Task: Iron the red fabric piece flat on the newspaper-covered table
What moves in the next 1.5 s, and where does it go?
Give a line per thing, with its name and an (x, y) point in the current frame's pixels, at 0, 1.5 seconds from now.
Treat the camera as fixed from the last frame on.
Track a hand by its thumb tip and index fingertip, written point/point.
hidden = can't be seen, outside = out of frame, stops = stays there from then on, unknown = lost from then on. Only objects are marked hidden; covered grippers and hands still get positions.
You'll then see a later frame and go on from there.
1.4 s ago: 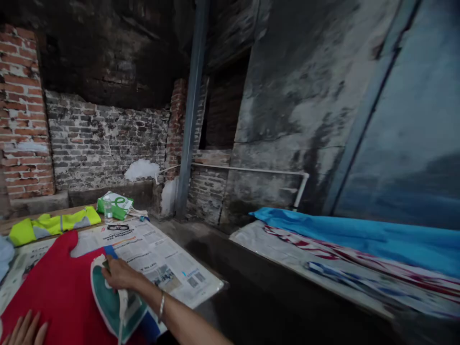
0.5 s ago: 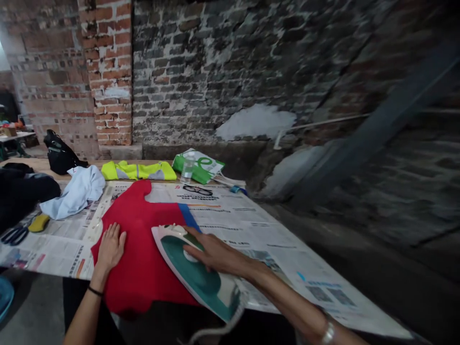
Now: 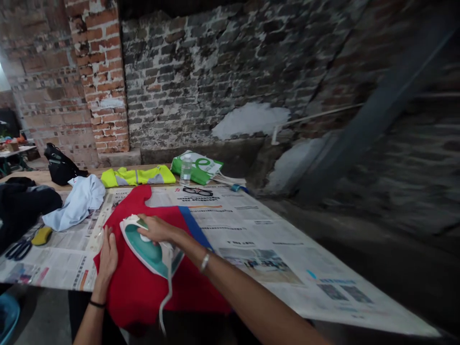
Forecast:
teal and white clothes iron: (149, 246) (192, 265)
left hand: (110, 234)/(107, 226) (136, 249)/(132, 238)
right hand: (139, 230)/(134, 219) (187, 247)/(179, 233)

